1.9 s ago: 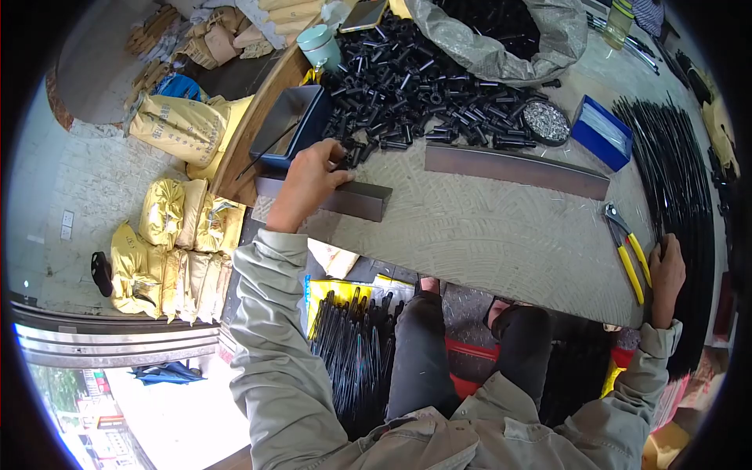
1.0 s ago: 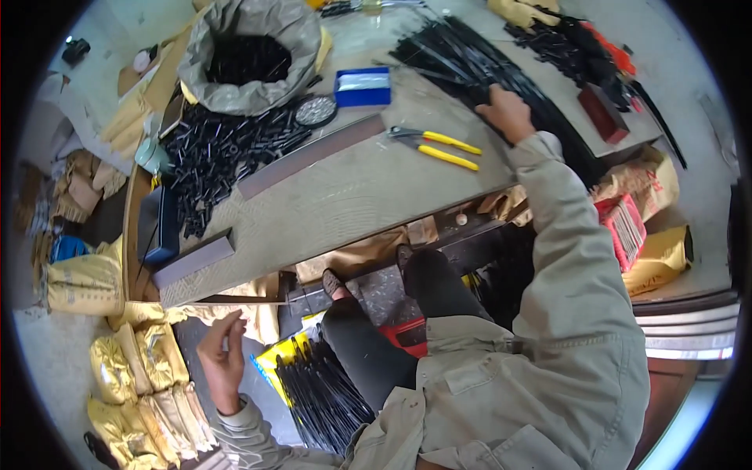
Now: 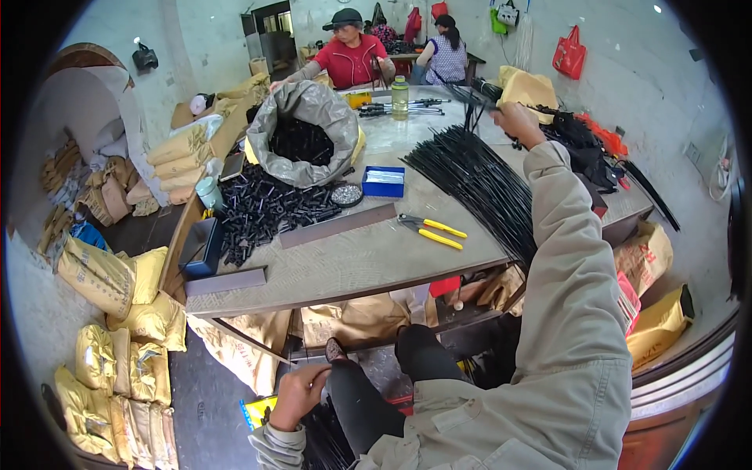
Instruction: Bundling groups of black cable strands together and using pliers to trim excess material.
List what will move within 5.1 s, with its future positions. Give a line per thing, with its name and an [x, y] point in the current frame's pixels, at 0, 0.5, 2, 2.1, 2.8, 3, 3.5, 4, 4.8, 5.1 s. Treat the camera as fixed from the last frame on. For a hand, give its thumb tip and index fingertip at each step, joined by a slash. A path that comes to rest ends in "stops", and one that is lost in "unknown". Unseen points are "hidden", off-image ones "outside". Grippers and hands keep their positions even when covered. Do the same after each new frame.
bundle of black umbrella ribs: [493, 112] [473, 144] [380, 290] [378, 292] [351, 267] [335, 284] [351, 293] [358, 280] stops
left hand: [327, 375]/[326, 369] [353, 383]/[352, 375] [334, 268]/[328, 253] [332, 266]/[325, 250] [329, 229]/[336, 210] [305, 245]/[313, 213] [368, 310]/[363, 264] [366, 297]/[362, 258] [371, 294]/[332, 246] [372, 295]/[338, 247]
right hand: [492, 117]/[502, 117] [465, 133]/[470, 134] [385, 296]/[375, 308] [385, 309]/[375, 321] [375, 319]/[363, 324] [360, 337]/[352, 340] [373, 326]/[368, 317] [338, 212]/[332, 213] [347, 219]/[346, 219] [365, 210]/[358, 207]

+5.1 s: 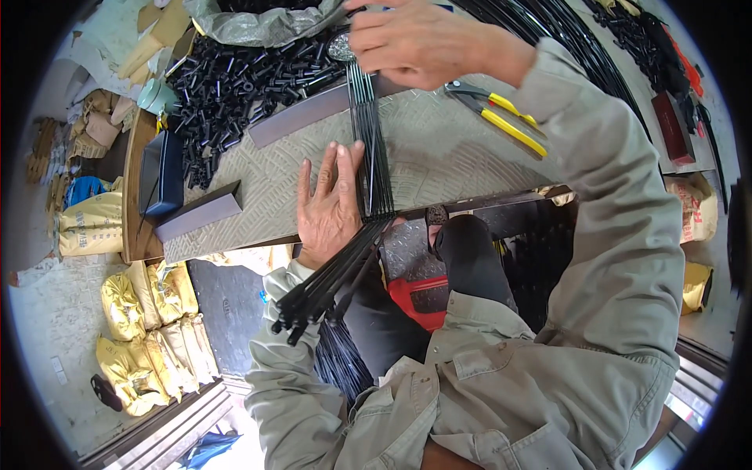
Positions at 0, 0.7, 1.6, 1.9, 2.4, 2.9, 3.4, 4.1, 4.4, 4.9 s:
left hand: [402, 219]/[341, 146] [366, 191]/[342, 145] [365, 193]/[382, 143] [365, 193]/[381, 147] [362, 191]/[376, 148] [401, 218]/[380, 149] stops
right hand: [389, 76]/[376, 70] [346, 47]/[341, 44] [391, 39]/[386, 37] [397, 59]/[387, 58] [388, 58]/[376, 61] [385, 57]/[376, 60] [399, 56]/[382, 56] [386, 58]/[370, 59] [377, 59]/[367, 61] [379, 58]/[382, 57]

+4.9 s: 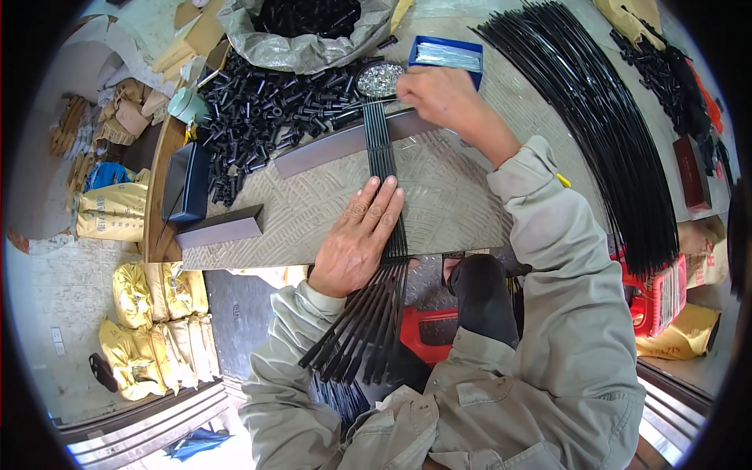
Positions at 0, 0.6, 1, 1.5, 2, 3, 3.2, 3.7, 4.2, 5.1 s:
bundle of black umbrella ribs: [394, 250] [398, 274] [399, 275] [399, 275] [399, 276] [397, 276] [396, 276] [398, 251] [400, 228] [397, 342]
thin silver wire: hidden hidden [382, 116] [382, 117] [378, 118] [379, 118] [372, 118] [366, 105] stops
left hand: [410, 256]/[399, 190] [423, 285]/[404, 207] stops
right hand: [407, 95]/[411, 94] [447, 48]/[440, 48] [408, 107]/[398, 107] [404, 106]/[393, 109] [397, 105]/[391, 106] [400, 102]/[391, 97] [398, 102]/[394, 101] [453, 47]/[451, 50] [452, 52]/[450, 52] [507, 298]/[501, 305]

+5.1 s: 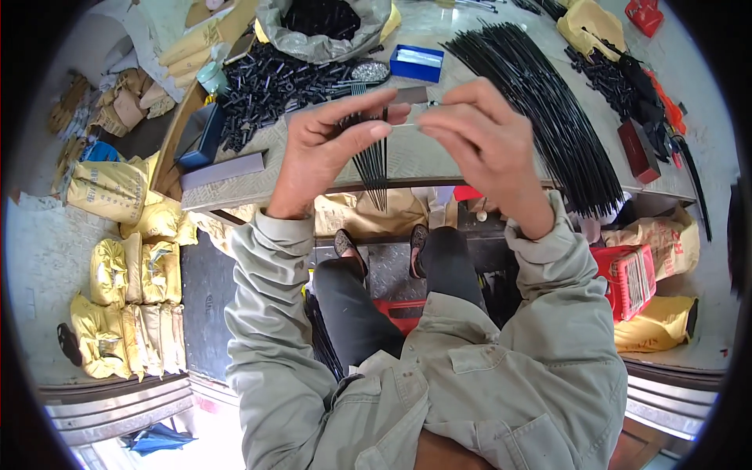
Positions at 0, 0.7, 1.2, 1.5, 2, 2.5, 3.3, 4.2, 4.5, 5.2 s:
bundle of black umbrella ribs: [371, 170] [374, 170] [368, 176] [370, 177] [378, 170] [392, 197] [380, 251] [386, 300] [396, 316] [382, 307]
thin silver wire: [357, 82] [357, 82] [357, 82] [357, 82] hidden hidden hidden [379, 281] [353, 256] [354, 240]
thin silver wire: [408, 125] [387, 121] [379, 128] [373, 134] hidden hidden hidden hidden [349, 250] [358, 240]
left hand: [386, 134]/[391, 90] [385, 132]/[395, 108] [385, 153]/[390, 126] [383, 159]/[383, 133] [385, 179]/[382, 132] [391, 198]/[399, 162] [382, 273]/[383, 259] [367, 295]/[393, 283] [374, 257]/[386, 254] [372, 251]/[383, 251]
right hand: [437, 124]/[430, 115] [420, 123]/[406, 109] [414, 126]/[402, 112] [408, 126]/[390, 108] [390, 156]/[371, 121] [457, 252]/[449, 245] [415, 319]/[406, 317] [386, 244]/[373, 237] [380, 237]/[378, 232] [328, 50]/[322, 46]

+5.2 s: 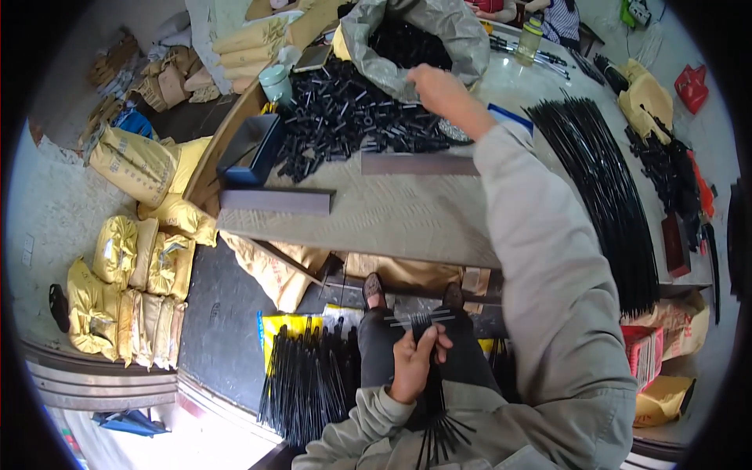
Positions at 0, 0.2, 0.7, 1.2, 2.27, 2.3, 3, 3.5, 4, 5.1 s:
bundle of black umbrella ribs: [431, 388] [420, 380] [419, 361] hidden [425, 390] [425, 396] [460, 417] [463, 422] [464, 419] [453, 421]
thin silver wire: [422, 321] [406, 310] [407, 289] hidden hidden hidden [478, 356] [483, 370] [484, 367] [460, 354]
thin silver wire: [418, 315] [408, 309] [412, 296] hidden hidden hidden [462, 340] [467, 355] [466, 353] [444, 338]
long black plastic runner sleeve: hidden hidden [412, 58] [382, 120] [404, 158] [407, 188] [485, 303] [474, 316] [466, 314] [484, 352]
short black plastic notch hub: hidden hidden hidden hidden [377, 171] [380, 201] [456, 322] [451, 343] [452, 343] [426, 340]
left hand: [432, 331]/[441, 330] [422, 322]/[431, 322] [423, 308]/[432, 310] unknown
right hand: [417, 91]/[411, 84] [421, 70]/[411, 62] [412, 65]/[407, 54] [382, 124]/[381, 112] [373, 169]/[368, 162] [380, 192]/[373, 185] [459, 317]/[447, 309] [448, 336]/[447, 328] [439, 336]/[456, 328] [463, 345]/[449, 337]

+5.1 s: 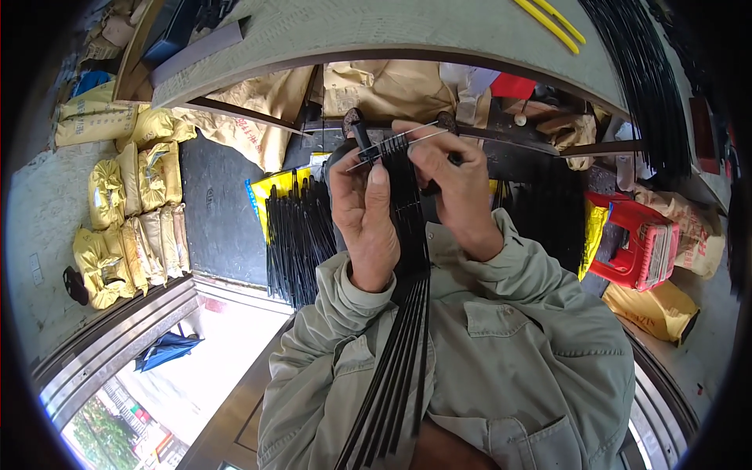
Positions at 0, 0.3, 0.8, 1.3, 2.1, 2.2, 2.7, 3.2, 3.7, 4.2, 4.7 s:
bundle of black umbrella ribs: [412, 264] [413, 260] [417, 263] [417, 263] [413, 274] [407, 278] [400, 287] [403, 286] [399, 286] [410, 281] [414, 281]
thin silver wire: [396, 148] [390, 156] [375, 165] [379, 166] [406, 160] [407, 166] [398, 167] [387, 171] [358, 176] [367, 177] [365, 168]
thin silver wire: [390, 139] [382, 147] [366, 161] [367, 164] [400, 155] [400, 160] [391, 164] [379, 165] [353, 169] [362, 170] [358, 163]
long black plastic runner sleeve: [452, 161] [435, 173] [413, 190] [419, 191] [491, 101] [432, 88] [385, 111] [374, 121] [364, 126] [310, 148] [309, 150]
short black plastic notch hub: [364, 142] [361, 147] [345, 158] [343, 161] [384, 153] [396, 150] hidden hidden hidden hidden hidden
left hand: [377, 168]/[367, 148] [365, 176]/[352, 158] [347, 182]/[342, 158] [342, 186]/[340, 162] [375, 176]/[378, 148] [385, 174]/[388, 147] [388, 178]/[386, 154] [386, 179]/[377, 155] [368, 187]/[367, 157] [321, 197]/[342, 164] [313, 207]/[332, 158]
right hand: [416, 146]/[399, 139] [387, 173]/[385, 168] [368, 187]/[368, 174] [369, 197]/[370, 184] [500, 72]/[457, 64] [497, 36]/[437, 34] [375, 136]/[356, 96] [360, 146]/[353, 100] [364, 167]/[355, 91] [358, 206]/[362, 192] [358, 203]/[351, 201]

